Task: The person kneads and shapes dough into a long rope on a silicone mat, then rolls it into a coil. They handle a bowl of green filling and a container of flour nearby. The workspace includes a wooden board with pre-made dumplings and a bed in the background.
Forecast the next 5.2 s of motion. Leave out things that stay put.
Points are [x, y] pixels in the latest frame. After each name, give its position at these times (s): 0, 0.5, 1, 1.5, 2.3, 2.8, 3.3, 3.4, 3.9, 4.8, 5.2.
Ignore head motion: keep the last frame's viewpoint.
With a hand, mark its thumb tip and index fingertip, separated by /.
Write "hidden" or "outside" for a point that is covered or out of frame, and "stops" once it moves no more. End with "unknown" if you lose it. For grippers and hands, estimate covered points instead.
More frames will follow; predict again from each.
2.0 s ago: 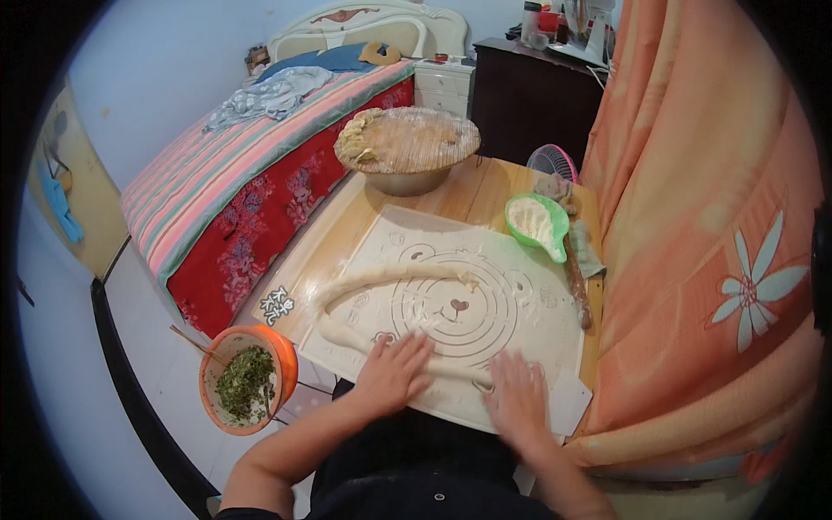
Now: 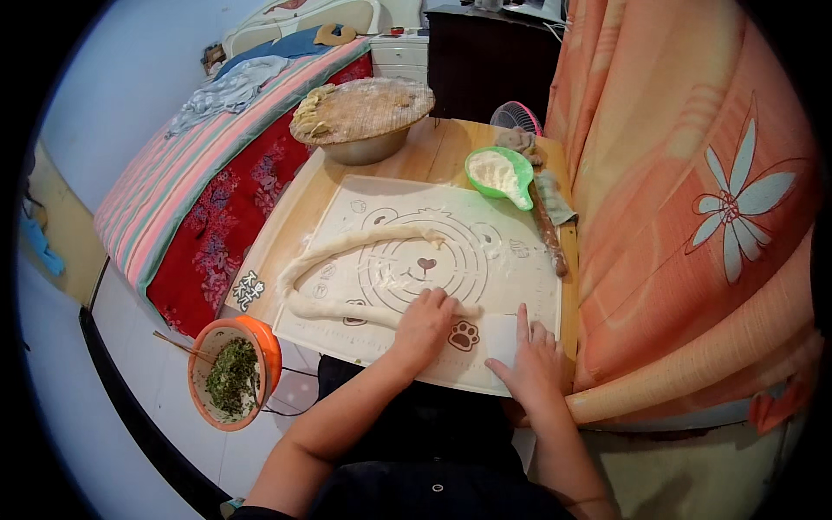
long dough rope: [287, 283] [287, 283] [289, 284] [291, 289] [285, 293] [299, 308] [317, 301] [326, 306] [342, 312] [344, 305] [359, 286]
white plastic dough scraper: [504, 338] [494, 345] [494, 368] [515, 335] [469, 284] stops
left hand: [456, 323]/[457, 304] [466, 321]/[463, 299] [465, 326]/[467, 304] [370, 327]/[369, 305] [323, 338]/[319, 322] [311, 282]/[302, 270] [299, 240]/[307, 248] [311, 246]/[314, 254] [332, 230]/[323, 210] [361, 300]/[364, 272] [370, 286]/[362, 250]
right hand: [493, 364]/[525, 307] [487, 364]/[513, 298] [485, 371]/[515, 309] [515, 345]/[542, 301] [426, 337]/[436, 319] [373, 275]/[369, 243] [324, 347]/[341, 339] [342, 351]/[360, 340] [383, 354]/[390, 334] [369, 313]/[380, 278] [370, 279]/[380, 246]

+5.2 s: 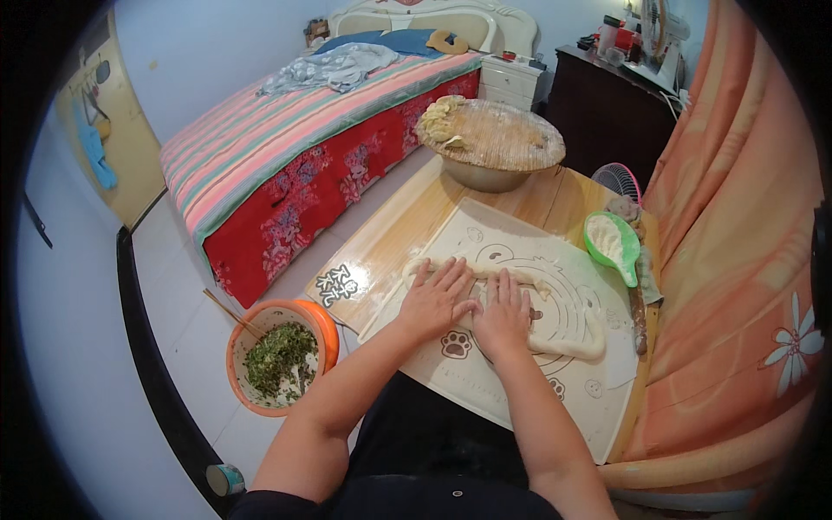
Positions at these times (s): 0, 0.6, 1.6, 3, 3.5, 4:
long dough rope: [458, 316] [482, 328] [486, 324] [415, 344] [414, 340] [410, 329]
left hand: [470, 319]/[470, 282] [496, 308]/[494, 274] [485, 299]/[477, 263] [400, 309]/[400, 301] [428, 289]/[417, 255] [470, 314]/[467, 282]
right hand: [470, 312]/[489, 282] [522, 310]/[540, 283] [523, 331]/[538, 304] [549, 268]/[557, 259] [519, 257]/[528, 239] [482, 306]/[482, 274]

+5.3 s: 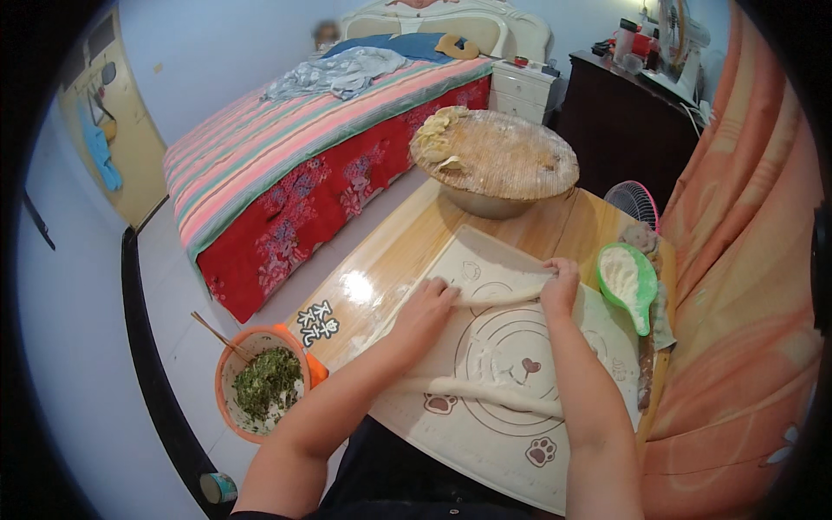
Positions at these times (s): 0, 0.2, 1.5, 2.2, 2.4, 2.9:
long dough rope: [400, 382] [397, 368] [415, 342] [410, 366] [418, 365] [434, 377]
left hand: [454, 316]/[459, 290] [442, 309]/[438, 278] [410, 282]/[417, 293] [413, 308]/[414, 305] [414, 306]/[404, 286] [463, 392]/[462, 357]
right hand: [551, 279]/[543, 267] [538, 267]/[545, 249] [396, 360]/[402, 369] [439, 406]/[462, 394] [453, 399]/[472, 376] [479, 422]/[492, 387]

